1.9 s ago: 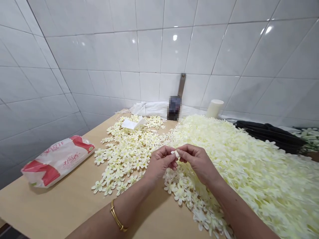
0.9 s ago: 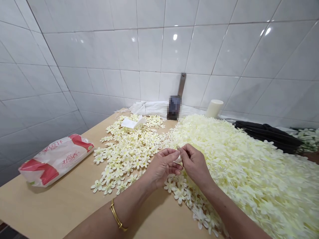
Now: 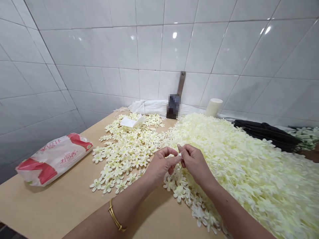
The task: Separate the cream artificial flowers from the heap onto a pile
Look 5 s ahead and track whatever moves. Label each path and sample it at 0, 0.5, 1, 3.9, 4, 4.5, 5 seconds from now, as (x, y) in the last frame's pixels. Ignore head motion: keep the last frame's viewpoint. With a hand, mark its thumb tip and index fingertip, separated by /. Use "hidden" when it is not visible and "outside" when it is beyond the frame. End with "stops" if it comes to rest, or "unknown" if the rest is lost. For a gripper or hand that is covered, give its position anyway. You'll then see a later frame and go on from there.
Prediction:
left hand: (183, 157)/(177, 156) (184, 155)/(178, 159) (180, 152)/(172, 157) (197, 147)/(200, 153) (174, 152)/(177, 155) (181, 157)/(175, 157) (181, 154)/(175, 154)
right hand: (177, 145)/(183, 157) (178, 145)/(184, 157) (172, 147)/(175, 153) (194, 160)/(184, 153) (179, 155)/(170, 150) (178, 154)/(177, 157) (178, 153)/(179, 162)

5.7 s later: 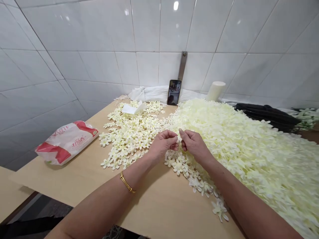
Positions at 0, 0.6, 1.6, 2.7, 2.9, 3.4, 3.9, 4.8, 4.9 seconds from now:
cream artificial flower: (179, 139) (178, 135) hidden (175, 134) (170, 146) hidden hidden hidden hidden
left hand: (182, 136)/(177, 135) (181, 136)/(176, 134) (175, 132)/(174, 129) (180, 132)/(175, 133) (181, 129)/(176, 135) (179, 130)/(173, 133) (178, 130)/(174, 134) (176, 128)/(171, 136) (176, 128)/(171, 136)
right hand: (178, 127)/(183, 139) (178, 132)/(182, 136) (204, 119)/(204, 125) (180, 127)/(180, 136) (178, 126)/(181, 137) (177, 129)/(182, 133) (178, 124)/(180, 136) (198, 113)/(207, 130) (212, 107)/(219, 126)

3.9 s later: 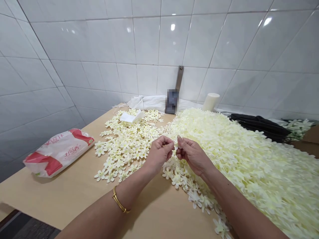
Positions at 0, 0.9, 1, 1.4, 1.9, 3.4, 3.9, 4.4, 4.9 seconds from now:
cream artificial flower: hidden hidden hidden hidden hidden hidden (176, 149) (175, 142) (175, 144)
left hand: (177, 141)/(172, 145) (174, 139)/(170, 146) (175, 139)/(170, 147) (176, 140)/(170, 147) (158, 134)/(165, 139) (182, 142)/(176, 150) (179, 142)/(175, 150) (182, 142)/(175, 147) (182, 144)/(177, 146)
right hand: (177, 135)/(179, 147) (195, 125)/(205, 141) (209, 119)/(217, 138) (227, 122)/(231, 131) (162, 162)/(154, 150) (177, 138)/(180, 152) (176, 140)/(178, 149) (177, 138)/(180, 149) (175, 138)/(181, 153)

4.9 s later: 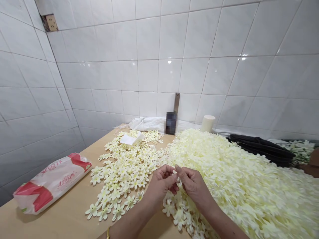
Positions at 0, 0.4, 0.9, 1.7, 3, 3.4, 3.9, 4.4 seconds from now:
cream artificial flower: (175, 173) (172, 172) (168, 170) (174, 175) hidden hidden hidden hidden
left hand: (182, 174)/(177, 175) (177, 172)/(170, 173) (173, 171)/(167, 168) (179, 174)/(175, 176) (174, 167)/(169, 173) (172, 166)/(170, 177) (180, 172)/(175, 179) (175, 140)/(173, 144)
right hand: (175, 167)/(182, 184) (174, 169)/(182, 181) (178, 166)/(186, 178) (179, 173)/(178, 182) (198, 148)/(195, 156) (219, 171)/(220, 174) (175, 165)/(180, 176) (191, 130)/(195, 145)

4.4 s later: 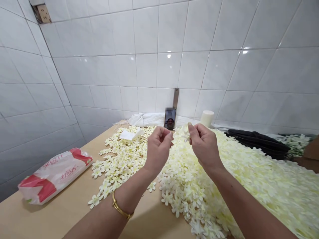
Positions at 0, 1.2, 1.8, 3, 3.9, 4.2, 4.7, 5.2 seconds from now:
left hand: (173, 133)/(171, 138) (182, 147)/(177, 153) (190, 155)/(185, 160) (190, 156)/(185, 157) (193, 159)/(187, 156) (167, 166)/(164, 166) (188, 227)/(185, 228) (151, 190)/(151, 196)
right hand: (189, 124)/(192, 139) (180, 141)/(181, 149) (201, 145)/(208, 161) (207, 150)/(207, 156) (200, 155)/(196, 157) (203, 160)/(201, 154) (202, 155)/(203, 154) (190, 177)/(187, 171)

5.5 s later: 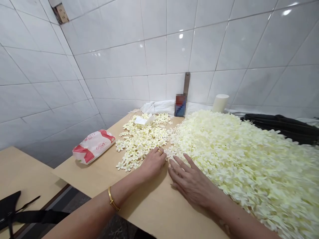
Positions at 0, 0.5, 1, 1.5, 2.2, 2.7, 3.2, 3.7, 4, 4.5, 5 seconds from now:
cream artificial flower: hidden hidden hidden (194, 153) (191, 149) (189, 146) (193, 152) (192, 147) (192, 154) (193, 152) (191, 150)
left hand: (164, 160)/(165, 162) (171, 130)/(170, 135) (197, 142)/(197, 149) (193, 149)/(190, 160) (194, 156)/(200, 144) (190, 145)/(187, 148) (193, 152)/(190, 155) (193, 148)/(188, 150) (197, 154)/(194, 154) (195, 153)/(190, 152) (193, 151)/(192, 147)
right hand: (171, 184)/(167, 170) (184, 159)/(180, 155) (197, 142)/(195, 147) (198, 141)/(202, 156) (190, 142)/(195, 154) (195, 143)/(191, 145) (193, 152)/(192, 157) (192, 147)/(189, 146) (191, 153)/(191, 146) (194, 152)/(194, 152) (192, 150)/(192, 148)

